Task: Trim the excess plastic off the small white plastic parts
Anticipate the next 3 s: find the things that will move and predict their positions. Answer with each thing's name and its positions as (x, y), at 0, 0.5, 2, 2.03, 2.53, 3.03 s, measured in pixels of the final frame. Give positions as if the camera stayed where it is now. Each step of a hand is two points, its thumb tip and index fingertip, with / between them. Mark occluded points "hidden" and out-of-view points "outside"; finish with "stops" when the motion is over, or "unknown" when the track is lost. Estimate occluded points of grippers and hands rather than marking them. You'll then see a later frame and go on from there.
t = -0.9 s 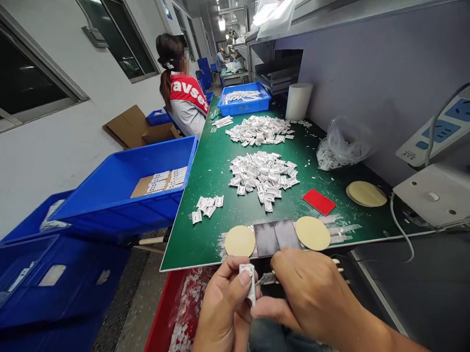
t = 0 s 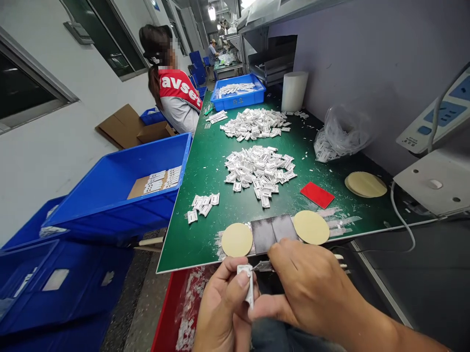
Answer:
metal craft knife: (264, 266) (267, 271) (284, 287) (286, 286) (260, 286) (259, 288)
right hand: (254, 320)/(278, 277) (258, 313)/(280, 278) (264, 282)/(270, 306) (265, 283)/(271, 304) (248, 330)/(270, 293) (247, 317)/(268, 292)

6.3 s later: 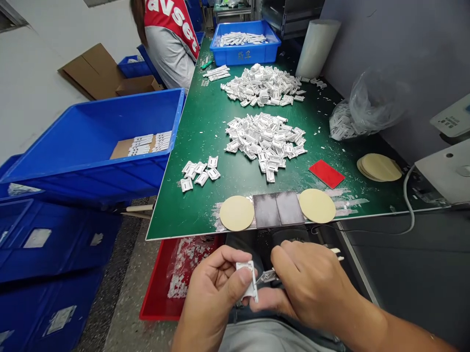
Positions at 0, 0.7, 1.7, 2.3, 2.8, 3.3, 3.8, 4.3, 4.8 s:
metal craft knife: (269, 277) (285, 274) (268, 282) (293, 295) (326, 274) (285, 286) (233, 313) (254, 294) (265, 275)
small white plastic part: (248, 279) (249, 278) (252, 282) hidden hidden (217, 185) stops
small white plastic part: hidden hidden hidden hidden hidden (254, 254) (218, 284) (228, 272) (245, 275)
left hand: (252, 266)/(247, 262) (254, 268)/(254, 259) (246, 251)/(249, 261) (229, 178)/(228, 180) (256, 163)/(255, 164) (252, 249)/(244, 248) (203, 274)/(209, 287) (220, 265)/(220, 251) (247, 260)/(247, 253)
right hand: (254, 308)/(281, 279) (261, 275)/(270, 297) (256, 309)/(278, 286) (289, 324)/(297, 303) (311, 286)/(315, 286) (266, 266)/(253, 249) (227, 288)/(223, 285) (239, 283)/(232, 279) (250, 300)/(277, 276)

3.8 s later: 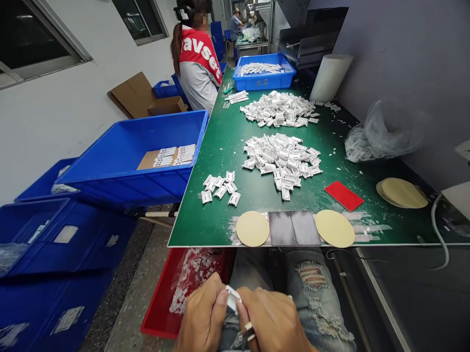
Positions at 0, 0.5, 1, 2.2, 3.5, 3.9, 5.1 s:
metal craft knife: (249, 332) (271, 315) (283, 295) (295, 300) (287, 307) (305, 324) (333, 298)
small white plastic part: (233, 299) (245, 288) (262, 293) (272, 299) (270, 301) hidden hidden
left hand: (218, 288)/(222, 303) (238, 280)/(235, 266) (264, 277)/(264, 270) (270, 284)/(271, 276) (268, 276)/(269, 286) (247, 201)/(248, 203) (275, 167)/(270, 168)
right hand: (244, 304)/(238, 302) (256, 300)/(249, 296) (269, 320)/(294, 299) (277, 296)/(288, 326) (280, 328)/(297, 312) (305, 350)/(306, 333) (305, 280)/(297, 269)

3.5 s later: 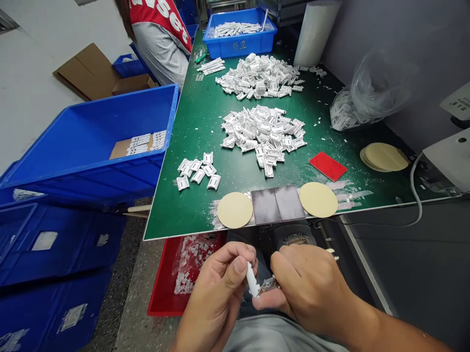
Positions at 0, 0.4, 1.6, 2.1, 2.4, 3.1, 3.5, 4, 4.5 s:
metal craft knife: (269, 284) (286, 297) (313, 269) (277, 272) (260, 285) (239, 298) (221, 309) (247, 287) (249, 280)
small white plastic part: (252, 280) hidden hidden (199, 183) stops
small white plastic part: (228, 142) (228, 142) hidden (246, 250) (229, 252) (195, 306) (199, 283) (228, 285) (230, 284)
left hand: (247, 257)/(249, 266) (226, 182)/(227, 185) (251, 140)/(246, 142) (233, 258)/(231, 240) (223, 254)/(224, 262) (172, 302)/(176, 317) (180, 279)/(182, 259) (225, 274)/(225, 270) (230, 269)/(226, 268)
right hand: (259, 307)/(280, 285) (283, 327)/(288, 304) (284, 257)/(278, 245) (250, 266)/(238, 264) (229, 279)/(221, 255) (203, 312)/(194, 304) (211, 294)/(206, 289) (228, 315)/(264, 288) (233, 300)/(270, 286)

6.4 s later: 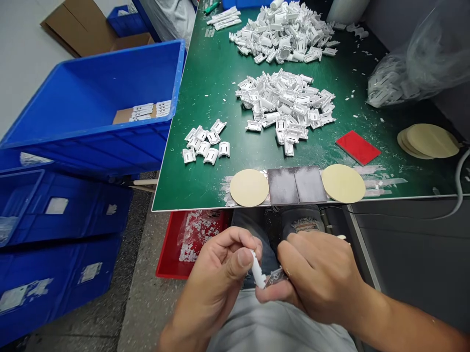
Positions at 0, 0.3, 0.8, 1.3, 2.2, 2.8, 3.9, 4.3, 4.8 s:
metal craft knife: (276, 277) (296, 276) (347, 266) (309, 272) (298, 278) (293, 271) (297, 281) (286, 269) (287, 276)
small white plastic part: (253, 126) (253, 126) (255, 125) (280, 241) (248, 253) (267, 273) (275, 278) (273, 281) (276, 277)
left hand: (252, 254)/(252, 254) (241, 165)/(241, 164) (258, 130)/(261, 123) (273, 235)/(275, 232) (259, 248)/(253, 234) (276, 261)/(267, 250) (274, 251)/(279, 251) (276, 252)/(277, 256) (276, 247)/(278, 252)
right hand: (263, 296)/(291, 277) (287, 315)/(296, 282) (322, 274)/(319, 271) (296, 253)/(291, 259) (280, 289)/(282, 267) (286, 311)/(307, 273) (287, 321)/(289, 274) (278, 303)/(294, 270) (278, 296)/(296, 276)

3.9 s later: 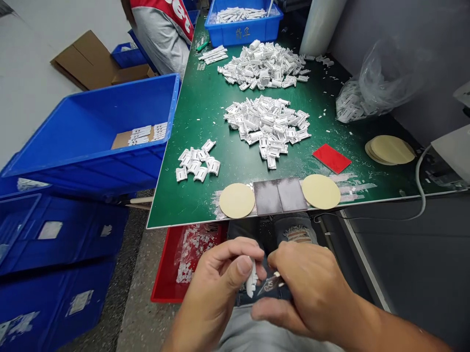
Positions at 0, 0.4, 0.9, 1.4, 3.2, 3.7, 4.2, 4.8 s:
metal craft knife: (275, 283) (267, 272) (268, 280) (302, 291) (276, 303) (264, 306) (253, 309) (261, 278)
small white plastic part: (252, 279) (251, 283) (254, 279) hidden (212, 171) stops
small white plastic part: hidden hidden hidden hidden (244, 272) (236, 273) (228, 273) (239, 277)
left hand: (252, 255)/(257, 255) (255, 256)/(257, 260) (255, 252)/(258, 257) (225, 168)/(228, 164) unknown
right hand: (260, 316)/(271, 278) (255, 302)/(276, 274) (257, 297)/(279, 281) (293, 320)/(301, 294) (262, 273)/(254, 266) unknown

